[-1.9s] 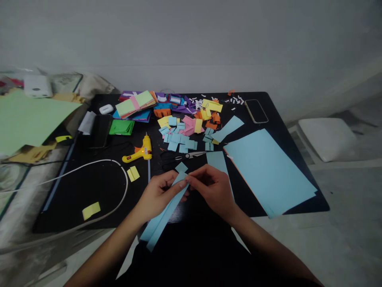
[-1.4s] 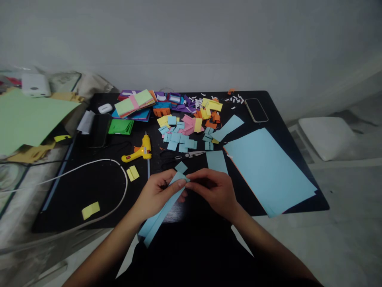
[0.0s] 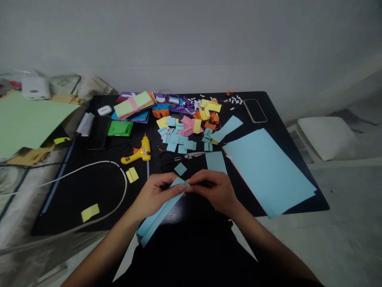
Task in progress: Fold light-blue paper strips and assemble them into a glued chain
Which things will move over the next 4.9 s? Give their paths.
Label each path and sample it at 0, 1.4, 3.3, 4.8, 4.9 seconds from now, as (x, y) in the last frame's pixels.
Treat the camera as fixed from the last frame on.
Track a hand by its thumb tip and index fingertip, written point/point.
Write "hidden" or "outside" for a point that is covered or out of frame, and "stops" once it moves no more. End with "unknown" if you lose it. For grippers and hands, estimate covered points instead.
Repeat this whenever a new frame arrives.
long folded light-blue paper strip: (162, 210) (167, 207) (180, 184) stops
left hand: (186, 185)/(184, 192) (192, 183)/(187, 191) (176, 192)/(180, 189) stops
right hand: (186, 189)/(188, 183) (187, 178)/(189, 180) unknown

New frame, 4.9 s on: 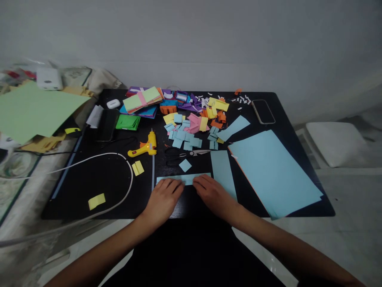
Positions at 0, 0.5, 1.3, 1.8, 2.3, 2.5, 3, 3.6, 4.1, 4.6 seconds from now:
left hand: (178, 189)/(184, 185) (176, 196)/(186, 185) (175, 197)/(184, 185) (176, 197)/(184, 185) (175, 197)/(184, 185) (175, 197)/(183, 185) (168, 200)/(174, 188) (166, 203)/(174, 188) (168, 201)/(173, 187) (162, 201)/(168, 188)
right hand: (199, 188)/(192, 189) (201, 196)/(192, 185) (203, 192)/(202, 180) (201, 194)/(196, 181) (207, 193)/(202, 180) (207, 193)/(203, 180) (207, 192)/(201, 180) (182, 197)/(177, 184) stops

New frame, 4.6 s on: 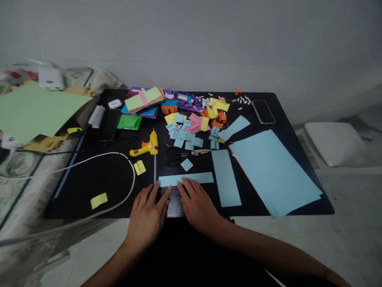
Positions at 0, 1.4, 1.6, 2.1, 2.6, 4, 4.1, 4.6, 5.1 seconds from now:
long folded light-blue paper strip: (186, 179) (188, 179) (188, 181) (184, 190) (187, 197) (177, 198) stops
left hand: (164, 200)/(170, 187) (187, 188)/(190, 179) (196, 182)/(199, 178) (194, 176)/(192, 179) (199, 179)/(192, 175) (193, 175)/(193, 181) (193, 176)/(192, 181) (195, 179)/(192, 183) (194, 179)/(192, 184)
right hand: (182, 198)/(177, 183) (213, 181)/(208, 181) (215, 178)/(209, 176) (202, 168)/(203, 166) (198, 173)/(199, 170) (196, 180)/(196, 174) (196, 180)/(196, 173) (196, 184)/(196, 178) (197, 184)/(197, 181)

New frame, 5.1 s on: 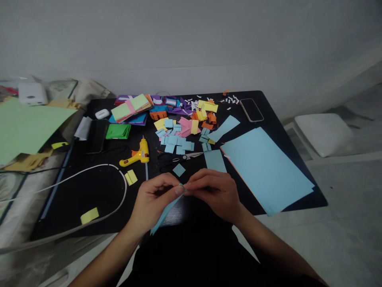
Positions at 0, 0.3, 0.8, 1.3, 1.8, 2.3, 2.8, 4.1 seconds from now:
long folded light-blue paper strip: (165, 211) (166, 213) (166, 210) (166, 211) (169, 210) (169, 208) (185, 179) (192, 202)
left hand: (183, 187)/(181, 192) (184, 188)/(183, 192) (181, 185)/(179, 189) (179, 184)/(180, 191) (182, 183)/(185, 190) (186, 188)/(187, 190) (165, 188)/(165, 187) (171, 177)/(171, 181)
right hand: (185, 192)/(184, 190) (186, 191)/(185, 190) (183, 191)/(185, 187) (184, 187)/(186, 191) (190, 182)/(192, 187) (187, 181)/(188, 185) (213, 162)/(213, 166) (173, 186)/(175, 189)

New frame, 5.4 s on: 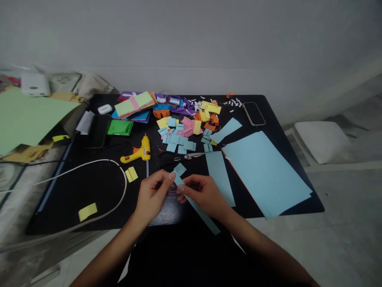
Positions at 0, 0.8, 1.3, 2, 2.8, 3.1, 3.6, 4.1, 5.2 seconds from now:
long folded light-blue paper strip: (194, 203) (194, 206) (190, 201) (184, 192) (179, 195) (181, 194) (181, 189) (181, 186) (184, 185)
left hand: (174, 174)/(173, 188) (176, 176)/(169, 189) (176, 177)/(170, 191) (177, 181)/(173, 195) (169, 188)/(172, 177) (174, 194)/(177, 192) (172, 187)/(175, 188) (171, 187)/(175, 184) (184, 204)/(186, 190)
right hand: (175, 188)/(178, 189) (176, 187)/(177, 191) (177, 191)/(179, 198) (179, 192)/(178, 200) (186, 198)/(187, 195) (189, 197)/(189, 195) (189, 186)/(185, 187) (190, 184)/(185, 188) (210, 190)/(202, 183)

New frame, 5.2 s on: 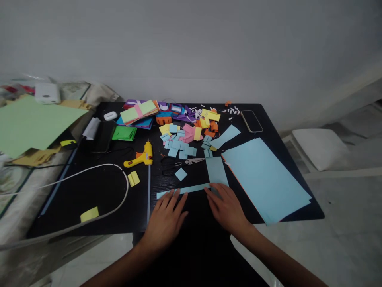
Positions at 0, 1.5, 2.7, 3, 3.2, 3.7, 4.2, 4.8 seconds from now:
left hand: (184, 210)/(187, 195) (162, 216)/(162, 199) (161, 197)/(164, 199) (162, 197)/(165, 199) (162, 196)/(165, 198) (159, 202)/(165, 196) (156, 214)/(160, 204) (167, 212)/(170, 200)
right hand: (210, 195)/(203, 188) (190, 188)/(190, 188) (169, 194)/(168, 198) (170, 194)/(168, 198) (171, 194)/(168, 196) (171, 195)/(166, 198) (171, 195)/(166, 199) (183, 191)/(179, 195)

